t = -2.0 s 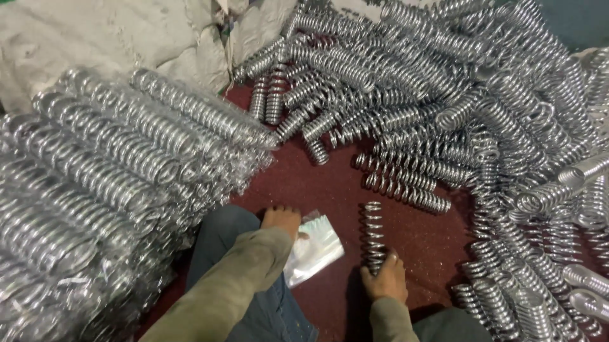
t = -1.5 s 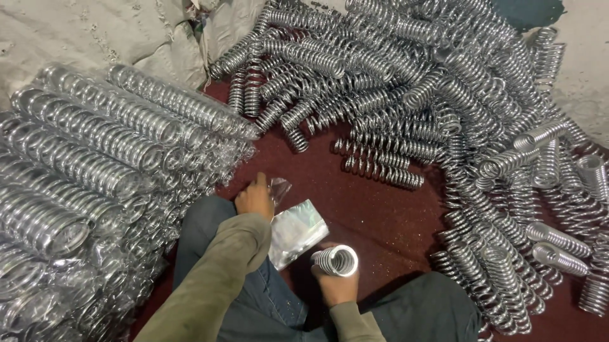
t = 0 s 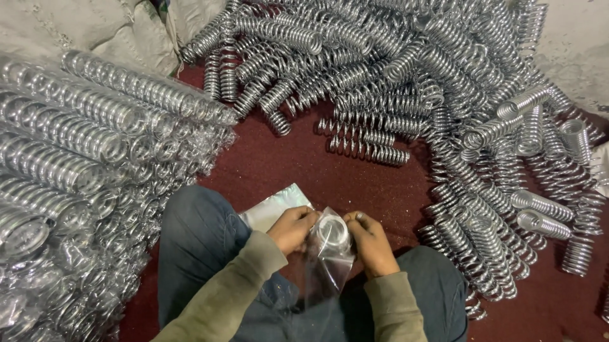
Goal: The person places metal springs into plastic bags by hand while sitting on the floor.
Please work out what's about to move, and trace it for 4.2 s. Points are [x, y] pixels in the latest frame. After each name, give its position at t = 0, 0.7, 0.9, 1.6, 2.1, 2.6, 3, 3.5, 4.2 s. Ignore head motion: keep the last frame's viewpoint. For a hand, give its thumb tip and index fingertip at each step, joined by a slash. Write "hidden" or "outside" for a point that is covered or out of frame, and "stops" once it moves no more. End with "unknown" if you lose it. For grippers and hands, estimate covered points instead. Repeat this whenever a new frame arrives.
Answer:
metal coil spring: [330, 234] [328, 243] [327, 240] [334, 283] [299, 276] hidden hidden hidden hidden
metal coil spring: [368, 151] [368, 151] [368, 151] [368, 151] [368, 151] [368, 151] [366, 164] [354, 208] [331, 240]
clear plastic bag: [326, 258] [323, 253] [328, 236] [334, 283] [298, 277] hidden hidden hidden hidden
clear plastic bag: [276, 211] [276, 211] [276, 211] [276, 211] [276, 211] [276, 211] [276, 211] [284, 220] [269, 185]
left hand: [319, 218]/[319, 227] [298, 259]/[313, 231] [316, 261]/[314, 236] [337, 285]/[346, 279] [308, 288]/[309, 255] [96, 218]/[42, 177] [84, 220]/[67, 201] [280, 207]/[265, 189] [259, 155]/[253, 157]
right hand: [343, 222]/[337, 230] [330, 254]/[330, 241] [324, 268]/[324, 258] [325, 294]/[323, 293] [329, 283]/[339, 258] [318, 238]/[319, 232] [323, 169]/[351, 155] [344, 198]/[351, 197] [334, 223]/[331, 222]

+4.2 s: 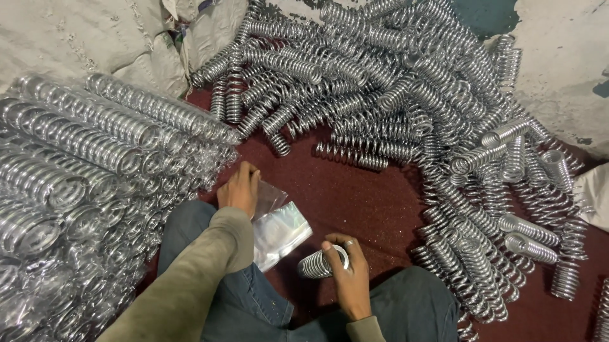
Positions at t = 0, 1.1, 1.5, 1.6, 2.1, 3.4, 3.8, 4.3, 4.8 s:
metal coil spring: [324, 262] [332, 271] [332, 271] [332, 271] [332, 271] [336, 259] [346, 300] [328, 306] outside
clear plastic bag: [265, 204] [306, 299] [321, 325] [320, 322] [325, 300] [331, 260] [339, 304] [328, 302] outside
left hand: [257, 175]/[251, 177] [288, 288]/[293, 293] [308, 314]/[310, 338] [302, 293]/[304, 329] [324, 246]/[324, 252] [331, 303]/[318, 257] [346, 307]/[357, 304] [338, 314]/[338, 289] [137, 196]/[100, 134]
right hand: [327, 245]/[324, 244] [341, 267]/[340, 269] [336, 317]/[343, 322] [332, 313]/[340, 323] [351, 252]/[350, 259] [335, 296]/[339, 268] [339, 308]/[338, 309] [340, 307]/[347, 277] [318, 295]/[318, 287]

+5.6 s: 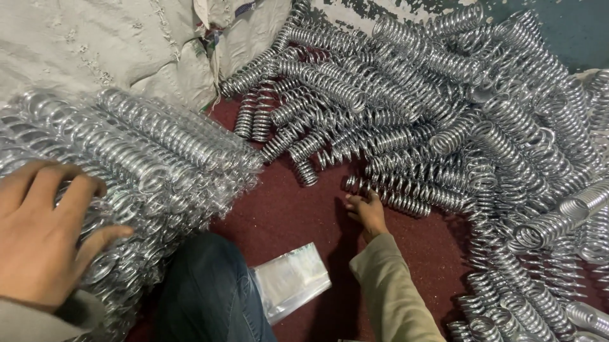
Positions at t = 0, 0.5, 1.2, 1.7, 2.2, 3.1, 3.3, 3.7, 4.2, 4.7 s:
metal coil spring: [387, 197] [379, 229] [340, 297] [357, 299] [357, 299] [357, 299] [358, 298] [361, 302] [363, 283] outside
clear plastic bag: [335, 327] [334, 326] outside [264, 322] outside [290, 318] [315, 295] [358, 292] [352, 269] [354, 339]
left hand: [132, 222]/[95, 191] [306, 311]/[293, 282] outside/[322, 337] [222, 271]/[221, 249] outside [334, 270]/[330, 272] [333, 275]/[330, 267] [320, 290]/[332, 273] [351, 309]/[336, 270] outside
right hand: [351, 199]/[366, 189] [358, 245]/[378, 244] [348, 260]/[353, 270] outside outside [368, 280]/[363, 283] [352, 290]/[348, 284] [344, 303]/[346, 291] [334, 330]/[361, 285] outside

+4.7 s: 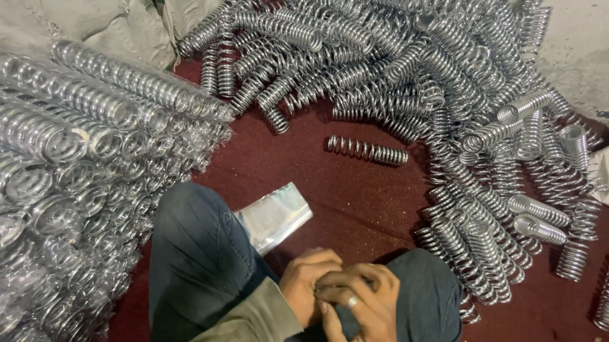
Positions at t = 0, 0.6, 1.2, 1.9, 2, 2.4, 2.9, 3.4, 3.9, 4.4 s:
metal coil spring: [325, 283] [232, 224] outside hidden hidden hidden hidden hidden hidden hidden
metal coil spring: [367, 150] [367, 150] [367, 150] [346, 209] [344, 232] [334, 244] [318, 254] [313, 256] [313, 256] [322, 251]
clear plastic bag: [325, 283] [264, 212] outside hidden hidden hidden hidden hidden hidden hidden
clear plastic bag: [273, 217] [273, 217] [273, 217] [273, 217] [259, 232] [261, 214] [245, 187] [281, 306] [276, 326] [314, 274]
left hand: [341, 283]/[340, 286] [284, 233]/[285, 213] [116, 130]/[78, 86] [246, 213]/[237, 202] [264, 215]/[248, 197] [242, 198]/[250, 197] [226, 168]/[239, 149] [279, 242]/[298, 240] [291, 270]/[297, 289] [301, 234]/[304, 241]
right hand: [322, 294]/[321, 292] [333, 290]/[338, 272] [327, 226]/[325, 216] [318, 257]/[325, 221] [322, 252]/[325, 216] [324, 254]/[336, 231] [300, 270]/[332, 228] [344, 244]/[340, 241] [320, 300]/[320, 308] [327, 249]/[324, 244]

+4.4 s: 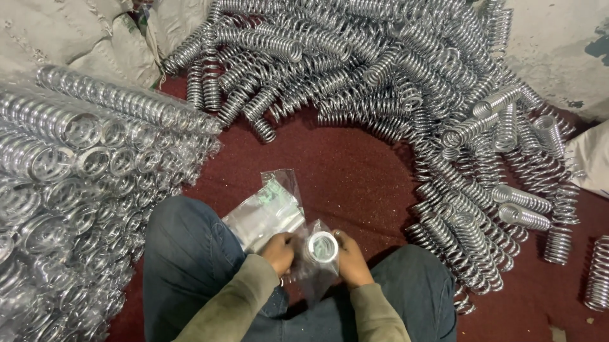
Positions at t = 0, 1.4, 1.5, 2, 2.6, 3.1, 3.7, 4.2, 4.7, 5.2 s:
metal coil spring: [321, 247] [318, 245] [318, 247] [315, 243] [314, 245] [314, 245] [314, 245] [317, 247] [317, 251] [313, 232]
clear plastic bag: [314, 264] [341, 247] [337, 245] [332, 247] [302, 303] [311, 318] [292, 308] [313, 270] [310, 248] [312, 232]
left hand: [299, 232]/[303, 239] [326, 266]/[312, 231] [322, 263]/[312, 235] [335, 266]/[313, 217] [304, 315]/[306, 299] [296, 284]/[321, 302] [303, 255]/[305, 268] [304, 227]/[302, 239] [292, 251]/[289, 244] [316, 272]/[302, 244]
right hand: [325, 244]/[322, 240] [357, 233]/[357, 238] [356, 234]/[357, 240] [350, 250]/[360, 250] [364, 271]/[342, 248] [319, 311]/[328, 285] [323, 279]/[322, 288] [330, 242]/[325, 245] [316, 252]/[317, 242] [303, 287]/[321, 248]

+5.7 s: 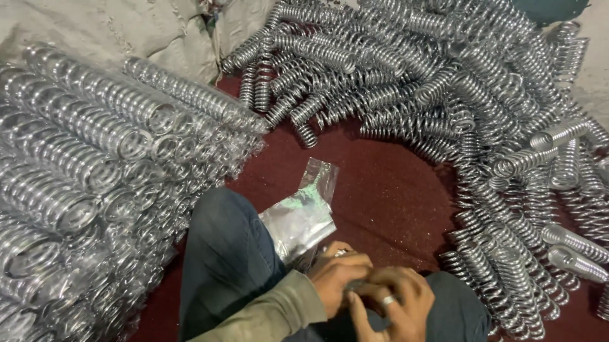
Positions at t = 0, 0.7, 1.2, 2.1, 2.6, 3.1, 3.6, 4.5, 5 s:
metal coil spring: [350, 280] [329, 182] [173, 78] hidden hidden hidden hidden hidden hidden
metal coil spring: [514, 288] [514, 288] [514, 288] [448, 270] [330, 248] stops
clear plastic bag: [350, 280] [324, 180] [172, 77] hidden hidden hidden hidden hidden hidden
clear plastic bag: [314, 193] [314, 193] [314, 193] [284, 175] [299, 221] [290, 303] [317, 310] [324, 314] [325, 306]
left hand: [365, 287]/[373, 287] [337, 200]/[338, 170] [210, 131]/[205, 78] [278, 180]/[278, 177] [269, 245]/[276, 198] [262, 313]/[298, 286] [335, 290]/[340, 281] [316, 287]/[324, 299] [328, 238]/[328, 243]
right hand: [358, 288]/[361, 285] [362, 285]/[370, 267] [478, 308]/[487, 308] [462, 287]/[491, 301] [314, 268]/[341, 245] [338, 263]/[335, 272] [350, 285]/[345, 294] [355, 292]/[358, 298] [354, 244]/[352, 248]

